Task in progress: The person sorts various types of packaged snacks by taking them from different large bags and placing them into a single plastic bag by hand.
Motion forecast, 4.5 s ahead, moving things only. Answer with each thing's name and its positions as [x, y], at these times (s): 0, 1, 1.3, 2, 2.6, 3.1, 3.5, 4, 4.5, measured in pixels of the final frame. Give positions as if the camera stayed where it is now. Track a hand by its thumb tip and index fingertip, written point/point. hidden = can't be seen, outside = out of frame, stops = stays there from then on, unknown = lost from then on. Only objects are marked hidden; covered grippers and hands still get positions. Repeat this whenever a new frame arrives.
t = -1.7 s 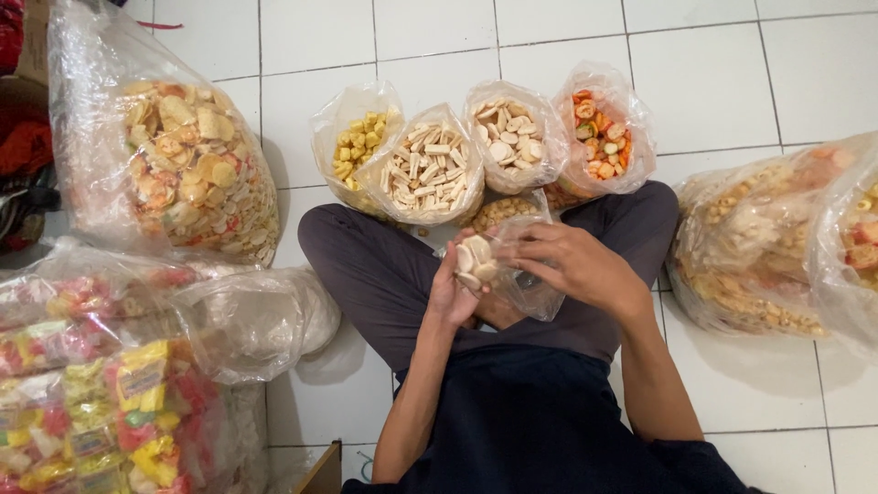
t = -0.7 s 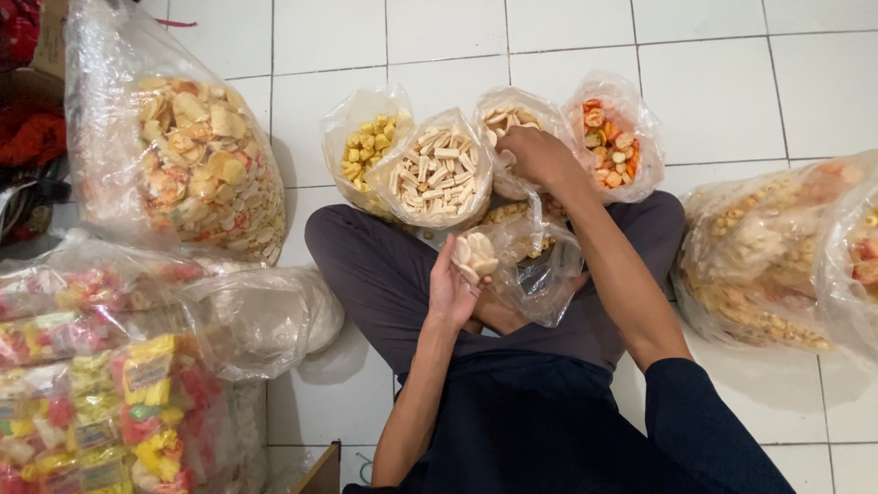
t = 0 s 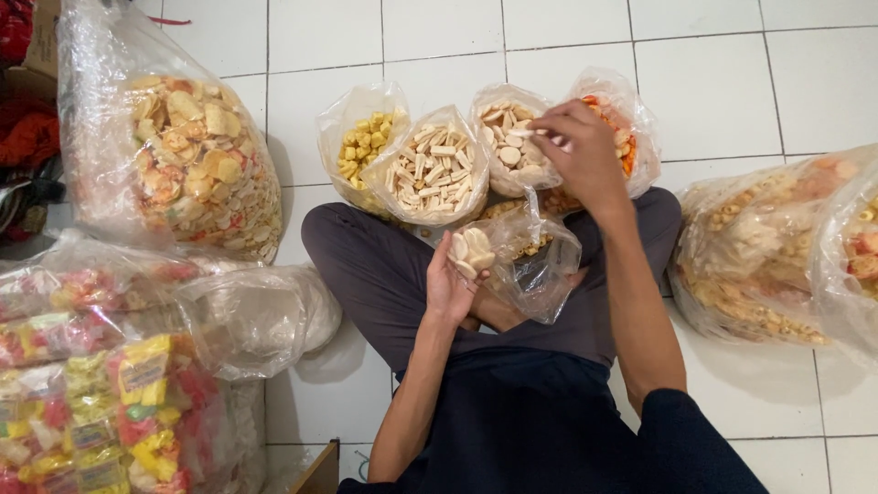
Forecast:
small clear plastic bag of white crackers: [484, 250] [496, 254] [497, 258] [501, 264] [499, 260] [498, 261] [497, 259] [489, 252] [487, 253]
few round white crackers: [528, 133] [516, 242] [501, 256] hidden hidden hidden hidden hidden hidden
left hand: [447, 230]/[471, 232] [461, 235]/[480, 230] [466, 241]/[490, 234] [463, 246]/[494, 237] [451, 243]/[495, 233] [485, 254]/[490, 238] [485, 252]/[490, 238] [470, 243]/[475, 230] [445, 234]/[474, 233]
right hand: [534, 141]/[530, 132] [533, 245]/[529, 240] [514, 256]/[522, 247] [511, 268]/[519, 257] [508, 258]/[524, 257] [528, 261]/[535, 269] [532, 258]/[533, 262] [524, 228]/[514, 216] [512, 166]/[505, 155]

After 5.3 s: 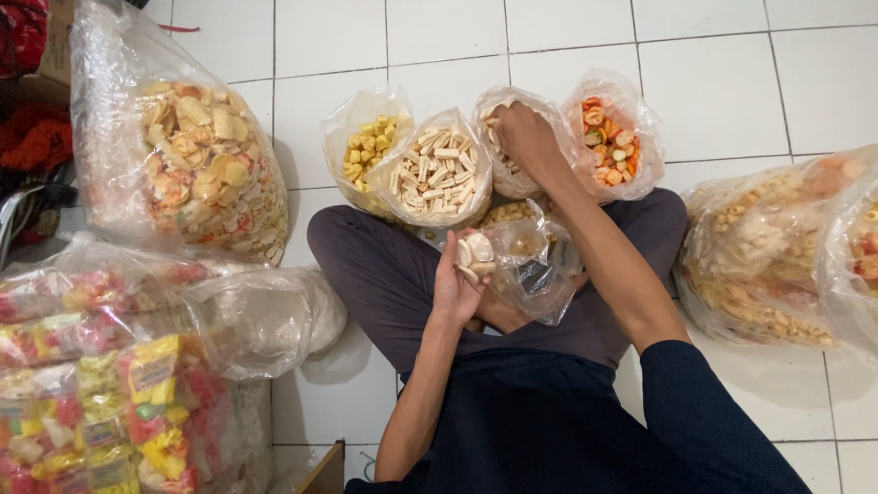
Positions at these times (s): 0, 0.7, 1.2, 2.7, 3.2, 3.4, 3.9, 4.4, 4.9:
small clear plastic bag of white crackers: [487, 252] [498, 250] [507, 253] [512, 260] stops
few round white crackers: hidden [553, 164] [529, 240] hidden hidden hidden hidden hidden hidden
left hand: [450, 234]/[473, 233] [461, 229]/[487, 233] [463, 231]/[498, 230] [462, 238]/[500, 233] [463, 236]/[497, 235] [462, 237]/[496, 233] [466, 237]/[503, 234] stops
right hand: [502, 133]/[494, 126] [542, 173]/[559, 158] [531, 244]/[538, 234] [538, 267]/[541, 257] [533, 273]/[531, 261] [530, 272]/[532, 260] [530, 263]/[534, 256] [537, 278]/[537, 272] [535, 283]/[531, 275]

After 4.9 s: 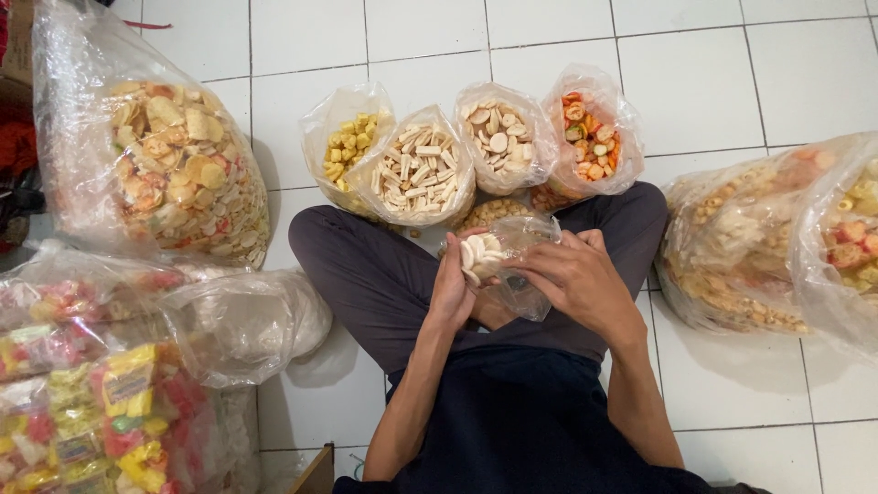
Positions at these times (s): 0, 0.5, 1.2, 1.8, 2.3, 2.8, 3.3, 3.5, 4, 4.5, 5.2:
small clear plastic bag of white crackers: [494, 254] [495, 255] [491, 254] [486, 250] [485, 243] [483, 243] [480, 249] [476, 248] [478, 251] [478, 256] [484, 255]
round white cracker: hidden hidden hidden hidden hidden hidden hidden [477, 125] [488, 220] [494, 246] hidden
left hand: [446, 233]/[486, 229] [447, 235]/[485, 229] [456, 245]/[485, 231] [433, 233]/[472, 225] [445, 225]/[473, 223] [448, 217]/[476, 221] [451, 224]/[468, 229] [446, 225]/[464, 230] [450, 226]/[465, 229] [451, 228]/[467, 231] [454, 227]/[472, 231]
right hand: [516, 277]/[512, 269] [521, 276]/[514, 268] [528, 271]/[515, 266] [514, 263]/[511, 253] [510, 139]/[510, 133] [479, 146]/[474, 129] [491, 143]/[484, 146] [489, 143]/[483, 142] [509, 236]/[498, 231] [515, 252]/[506, 250] [498, 289]/[495, 269]

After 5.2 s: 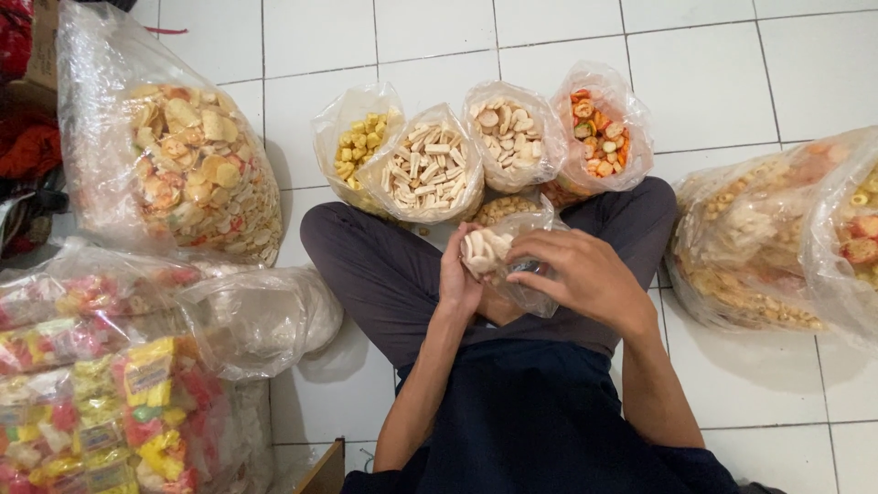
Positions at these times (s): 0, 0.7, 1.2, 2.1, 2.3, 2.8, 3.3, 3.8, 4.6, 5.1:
right hand: [508, 281]/[505, 262] [513, 268]/[508, 249] [514, 267]/[504, 252] [515, 269]/[503, 248] [513, 267]/[503, 245] [516, 264]/[505, 249] [517, 265]/[512, 254] [513, 270]/[512, 259] [527, 265]/[527, 253] [519, 281]/[512, 267]

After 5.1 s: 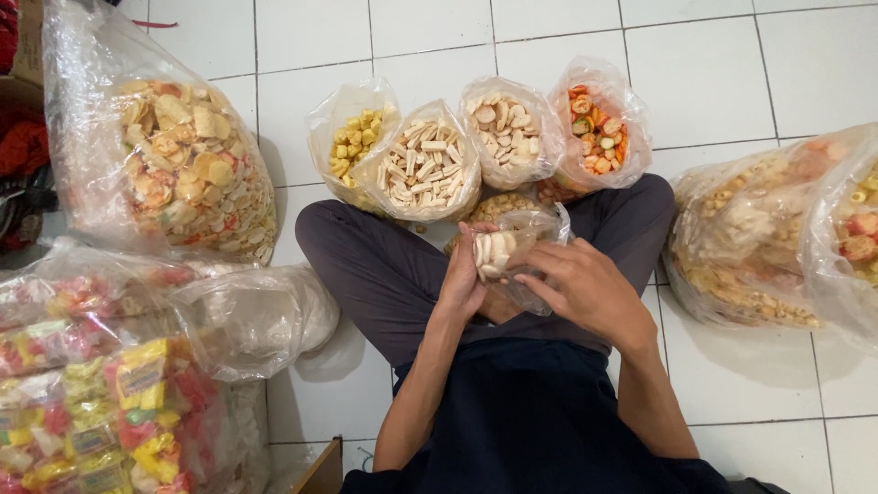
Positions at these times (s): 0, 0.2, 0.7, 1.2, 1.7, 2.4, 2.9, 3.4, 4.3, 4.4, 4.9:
small clear plastic bag of white crackers: [501, 251] [501, 249] [501, 250] [502, 252] [502, 249] [496, 244] stops
few round white crackers: hidden hidden hidden hidden hidden hidden hidden hidden [532, 132] [544, 145] [516, 225]
left hand: [459, 223]/[496, 229] [457, 223]/[495, 229] [459, 222]/[498, 229] [458, 223]/[496, 229] [458, 223]/[494, 228] [454, 218]/[484, 223] [455, 216]/[476, 222] stops
right hand: [517, 279]/[509, 266] [523, 276]/[511, 259] [522, 276]/[513, 261] [522, 279]/[507, 269] [519, 278]/[508, 261] [516, 260]/[512, 250] [503, 155]/[495, 148] [505, 167]/[493, 153] [536, 148]/[530, 113] [544, 164]/[545, 126] [521, 235]/[511, 213]

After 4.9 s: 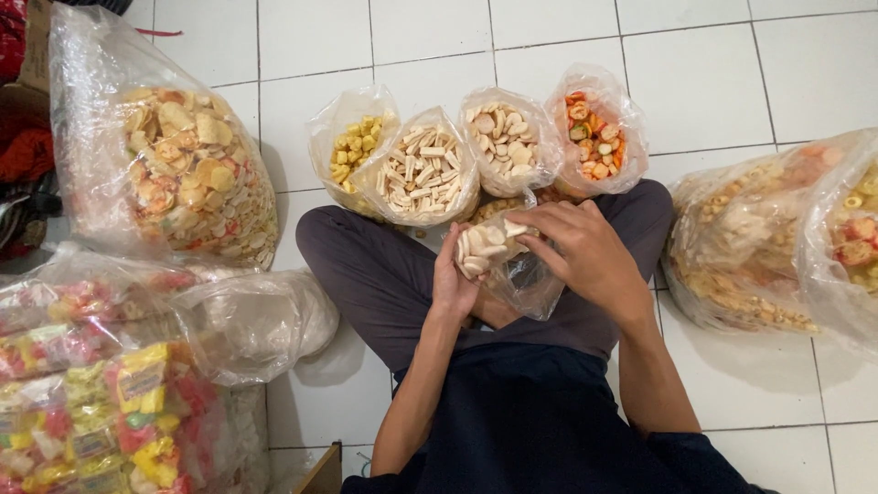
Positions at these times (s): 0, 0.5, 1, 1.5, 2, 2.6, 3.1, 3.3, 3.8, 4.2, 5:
right hand: [517, 239]/[506, 217] [512, 267]/[521, 258] [517, 253]/[524, 247] [514, 266]/[520, 251] [514, 251]/[523, 244] [504, 268]/[508, 263] [516, 254]/[516, 246] [510, 251]/[514, 238] [509, 255]/[508, 242] [504, 256]/[498, 244] [514, 238]/[509, 231]

